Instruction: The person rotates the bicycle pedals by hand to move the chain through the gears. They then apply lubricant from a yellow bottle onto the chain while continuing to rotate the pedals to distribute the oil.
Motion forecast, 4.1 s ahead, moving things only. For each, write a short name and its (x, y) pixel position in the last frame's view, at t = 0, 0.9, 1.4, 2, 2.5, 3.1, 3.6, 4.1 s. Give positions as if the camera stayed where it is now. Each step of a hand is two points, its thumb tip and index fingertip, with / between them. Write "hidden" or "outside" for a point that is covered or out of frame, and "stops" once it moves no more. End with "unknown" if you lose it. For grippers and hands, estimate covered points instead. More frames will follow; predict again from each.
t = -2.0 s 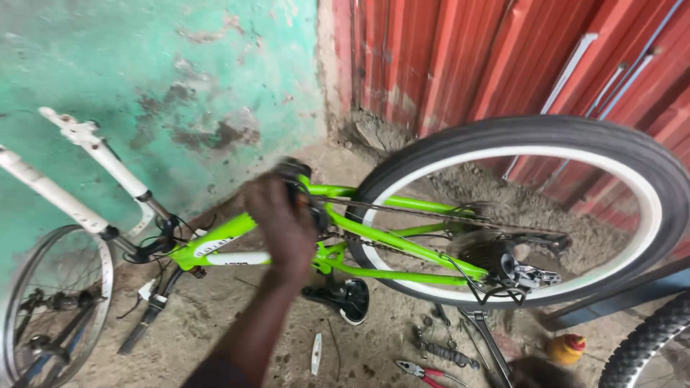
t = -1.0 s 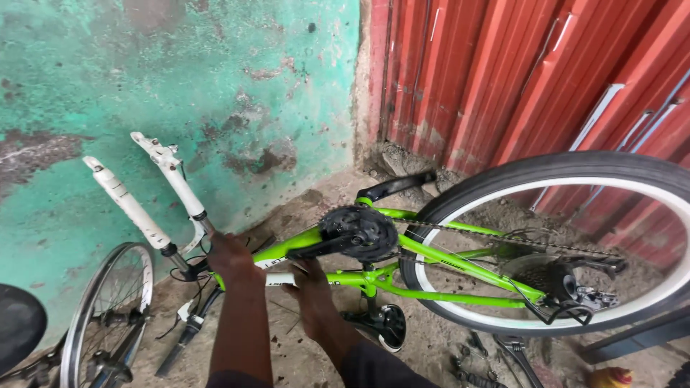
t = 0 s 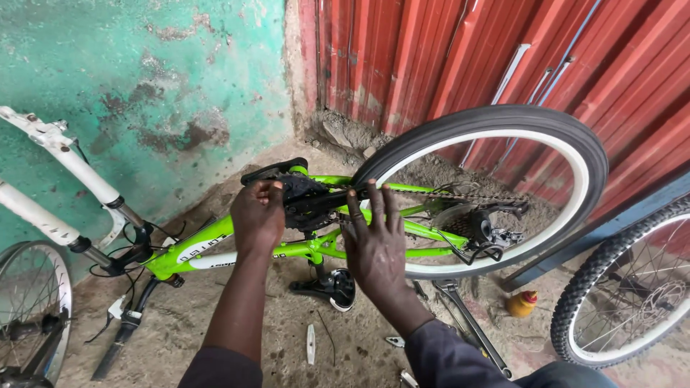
black bicycle crankset (pedal arms and chainrings): (304, 203) (294, 207) (295, 200) (293, 203) (292, 202) (285, 199) (289, 201) (267, 199)
bicycle rear wheel with white rim and gear cassette: (477, 194) (474, 196) (464, 191) (470, 193) (470, 191) (463, 186) stops
bicycle chain: (431, 195) (409, 196) (404, 193) (406, 193) (407, 193) (400, 192) (399, 192) (393, 193)
left hand: (278, 186)/(281, 185) (183, 194)/(189, 215) (193, 178)/(235, 174) (215, 176)/(227, 176) (150, 183)/(154, 190) (205, 178)/(208, 186) (187, 174)/(192, 181) (155, 179)/(172, 180)
right hand: (345, 228)/(348, 192) (248, 250)/(246, 242) (269, 176)/(263, 150) (305, 265)/(328, 232) (237, 211)/(229, 204) (337, 226)/(335, 194) (234, 251)/(234, 226) (281, 200)/(279, 162)

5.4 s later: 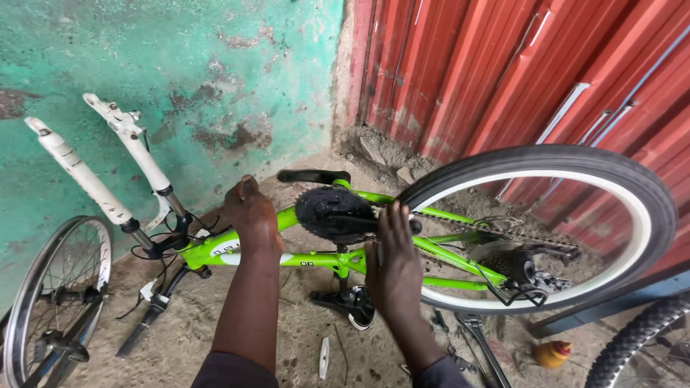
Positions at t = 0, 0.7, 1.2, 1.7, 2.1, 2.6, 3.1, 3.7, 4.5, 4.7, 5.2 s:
black bicycle crankset (pedal arms and chainrings): (336, 214) (343, 218) (334, 221) (333, 213) (338, 223) (352, 223) (337, 222) (336, 221) (341, 220) (350, 220) (345, 223)
bicycle rear wheel with white rim and gear cassette: (528, 231) (527, 235) (523, 238) (503, 233) (533, 242) (538, 240) (537, 239) (537, 238) (552, 238) stops
bicycle chain: (455, 223) (454, 224) (452, 228) (443, 218) (460, 234) (476, 233) (459, 228) (458, 229) (467, 228) (477, 228) (469, 231)
left hand: (247, 184)/(248, 189) (226, 180)/(230, 190) (239, 180)/(249, 186) (235, 178)/(239, 172) (290, 221)/(280, 218) (426, 244)/(426, 262) (315, 248)/(310, 256) (294, 260)/(291, 245) (328, 268)/(335, 257) (391, 258)/(388, 245) (378, 271)/(379, 256)
right hand: (361, 250)/(383, 209) (299, 217)/(291, 201) (369, 267)/(386, 232) (270, 239)/(264, 226) (335, 317)/(327, 316) (461, 356)/(448, 338) (458, 375)/(445, 343) (451, 385)/(433, 351) (437, 387)/(418, 356) (429, 386)/(411, 355) (427, 385)/(411, 354)

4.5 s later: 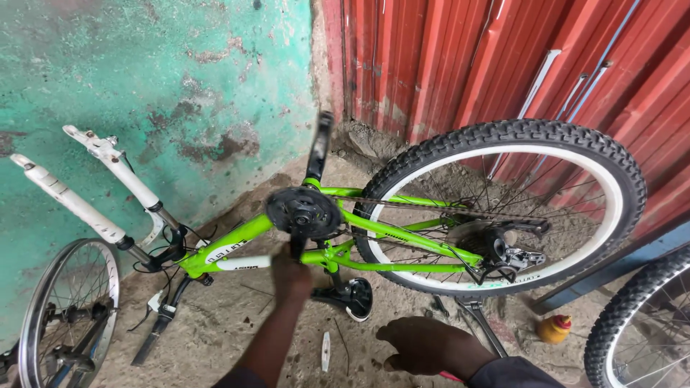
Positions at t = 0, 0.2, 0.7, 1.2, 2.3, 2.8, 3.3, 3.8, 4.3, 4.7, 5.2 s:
left hand: (293, 259)/(300, 249) (342, 243)/(342, 231) (337, 257)/(341, 244) (323, 272)/(329, 254) (277, 254)/(261, 225) (261, 229)/(243, 199) (267, 223)/(260, 178) (340, 245)/(348, 233) (275, 245)/(268, 245) (353, 248)/(355, 246) (217, 195)/(224, 194)
right hand: (388, 362)/(375, 335) (379, 361)/(367, 334) (381, 361)/(370, 333) (385, 367)/(374, 339) (384, 368)/(371, 340) (380, 370)/(369, 343) (375, 374)/(363, 346) (371, 377)/(360, 354) (371, 379)/(365, 358) (371, 381)/(363, 361) (377, 299)/(380, 274)

